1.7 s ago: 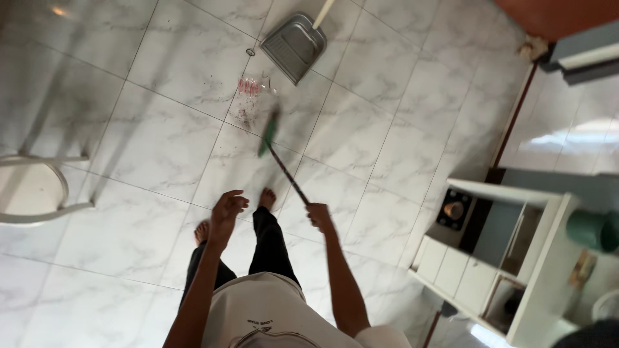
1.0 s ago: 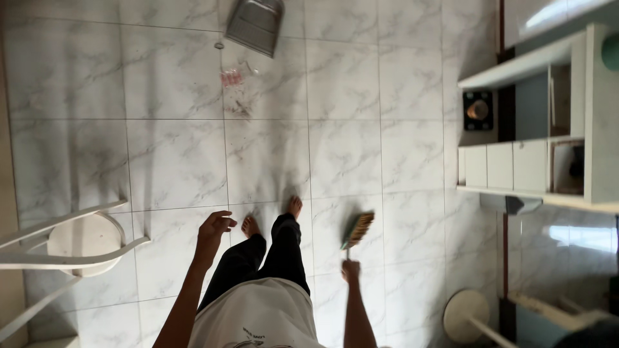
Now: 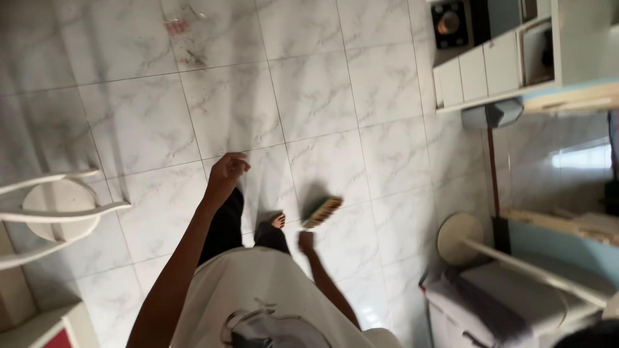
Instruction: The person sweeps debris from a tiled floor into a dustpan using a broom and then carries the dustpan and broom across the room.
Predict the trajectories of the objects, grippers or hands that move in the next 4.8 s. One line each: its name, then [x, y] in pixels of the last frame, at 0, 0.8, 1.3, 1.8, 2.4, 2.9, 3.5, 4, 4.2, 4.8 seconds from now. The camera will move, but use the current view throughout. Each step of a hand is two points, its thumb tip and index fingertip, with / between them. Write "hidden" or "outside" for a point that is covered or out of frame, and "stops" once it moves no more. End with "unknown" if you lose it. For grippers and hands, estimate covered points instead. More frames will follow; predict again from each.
green broom with patterned handle: [315, 217] [359, 178] [277, 149] [394, 139] [309, 110] [395, 75] [282, 41] [400, 10] [364, 4] outside
left hand: [239, 163]/[243, 156] [254, 182]/[256, 175] [260, 133]/[263, 127] [283, 111]/[285, 106] [339, 105]/[339, 100] [299, 78]/[302, 75] [291, 26]/[295, 24] [291, 10]/[294, 7] [305, 4]/[306, 1] outside
right hand: [298, 227]/[298, 231] [353, 233]/[356, 228] [298, 201]/[300, 197] [394, 194]/[396, 196] [339, 159]/[341, 160] [404, 122]/[406, 119] [354, 88]/[354, 89] [393, 45]/[394, 44] [351, 40]/[350, 36] outside

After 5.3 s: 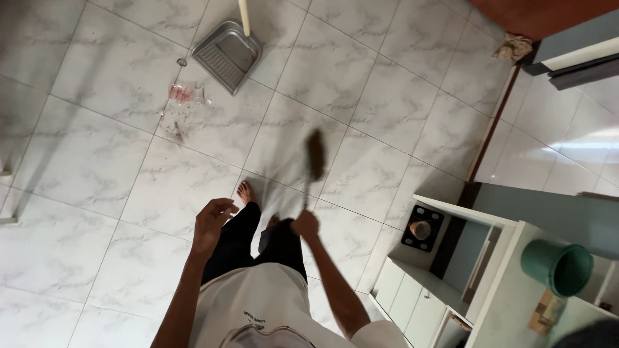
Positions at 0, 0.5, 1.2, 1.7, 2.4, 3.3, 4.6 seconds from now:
green broom with patterned handle: [309, 175] [325, 128] [261, 107] [317, 57] [212, 135] [240, 323] [153, 332]
left hand: [228, 210]/[232, 202] [242, 166]/[245, 160] [278, 118]/[281, 115] [258, 121]/[262, 118] [233, 178]/[233, 170] [226, 305]/[225, 293] [129, 327]/[124, 318]
right hand: [299, 216]/[303, 215] [357, 187]/[357, 189] [307, 144]/[311, 147] [357, 80]/[364, 83] [272, 132]/[286, 132] [272, 278]/[279, 275] [184, 271]/[182, 274]

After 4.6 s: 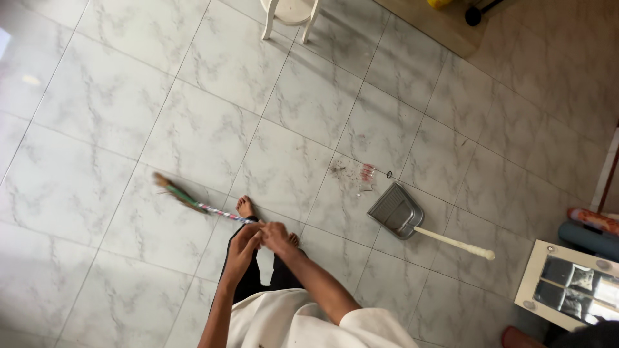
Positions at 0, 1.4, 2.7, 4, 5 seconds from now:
green broom with patterned handle: [200, 207] [286, 62] [298, 65] [291, 95] [288, 21]
left hand: [257, 237]/[263, 228] [251, 102]/[257, 100] [201, 14]/[211, 16] [293, 78]/[299, 80] outside
right hand: [265, 236]/[260, 231] [323, 120]/[324, 119] [307, 110]/[309, 122] [305, 159]/[304, 166] [312, 91]/[313, 98]

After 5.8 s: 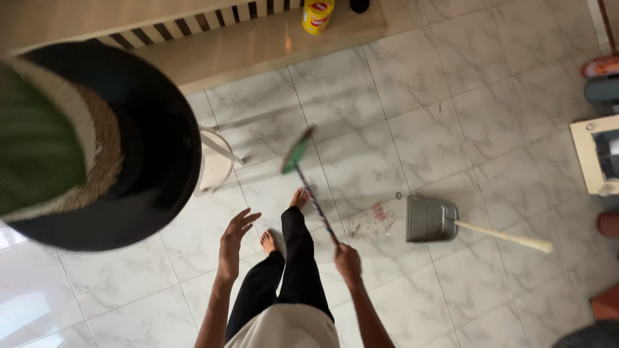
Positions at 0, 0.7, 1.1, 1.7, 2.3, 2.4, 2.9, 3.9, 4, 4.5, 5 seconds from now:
green broom with patterned handle: [302, 177] [347, 164] [241, 102] [349, 145] [345, 73] [360, 106] [381, 58] [430, 20] [432, 3] [445, 74] [476, 6]
left hand: [232, 228]/[250, 209] [254, 151]/[269, 148] [281, 136]/[292, 135] [260, 80]/[263, 76] [301, 55]/[308, 60] [317, 50]/[323, 57] [380, 20]/[383, 26] outside outside outside outside
right hand: [334, 241]/[335, 246] [363, 221]/[364, 227] [290, 156]/[292, 156] [352, 196]/[351, 206] [353, 136]/[353, 141] [360, 162]/[358, 170] [380, 116]/[377, 120] [402, 57]/[403, 61] [412, 42]/[410, 48] [429, 98]/[422, 105] [459, 46]/[453, 52]

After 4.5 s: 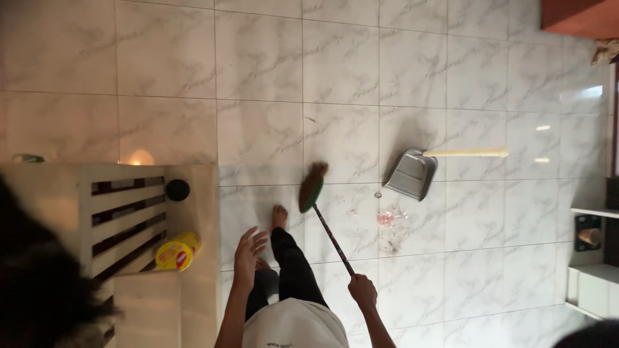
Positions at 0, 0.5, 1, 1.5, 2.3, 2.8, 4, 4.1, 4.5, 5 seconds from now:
green broom with patterned handle: [320, 217] [257, 155] [162, 99] [294, 114] [272, 47] [337, 157] [317, 127] [276, 110] [248, 119] [344, 178]
left hand: [249, 240]/[257, 227] [249, 188]/[256, 178] [213, 148]/[221, 146] [219, 124]/[227, 126] [256, 105]/[263, 107] [286, 105]/[294, 109] [319, 159]/[321, 159] [313, 158]/[316, 157] [274, 141]/[278, 139] [291, 146]/[297, 144]
right hand: [351, 273]/[352, 274] [303, 211]/[305, 210] [226, 126]/[228, 127] [314, 160]/[314, 162] [304, 110]/[305, 111] [330, 207]/[331, 212] [317, 203]/[316, 202] [286, 192]/[283, 190] [279, 179]/[278, 174] [333, 238]/[333, 240]

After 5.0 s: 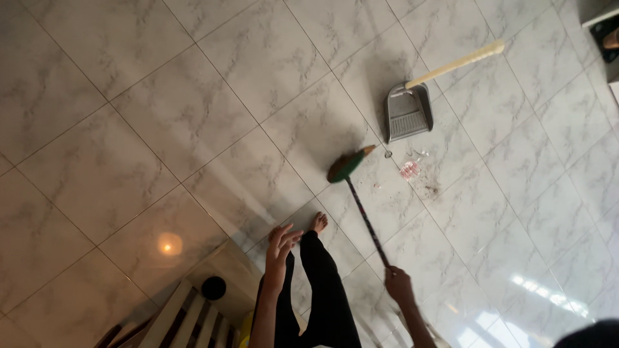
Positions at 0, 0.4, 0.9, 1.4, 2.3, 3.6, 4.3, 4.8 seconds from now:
green broom with patterned handle: [355, 195] [256, 221] [397, 196] [415, 211] [442, 253] [487, 189] [482, 176] [527, 158]
gray dustpan with long cream handle: [408, 111] [408, 111] [408, 111] [408, 111] [408, 111] [414, 112] [417, 118] [417, 121]
left hand: [289, 240]/[292, 225] [303, 241]/[304, 225] [353, 237]/[354, 227] [408, 238]/[405, 229] [467, 103]/[472, 86] [493, 66]/[501, 57] [502, 83]/[510, 73] [496, 78]/[502, 68]
right hand: [385, 267]/[386, 266] [314, 278]/[310, 270] [433, 270]/[431, 270] [434, 314]/[435, 306] [425, 326]/[426, 328] [475, 237]/[467, 239] [461, 207]/[459, 209] [529, 217]/[524, 216]

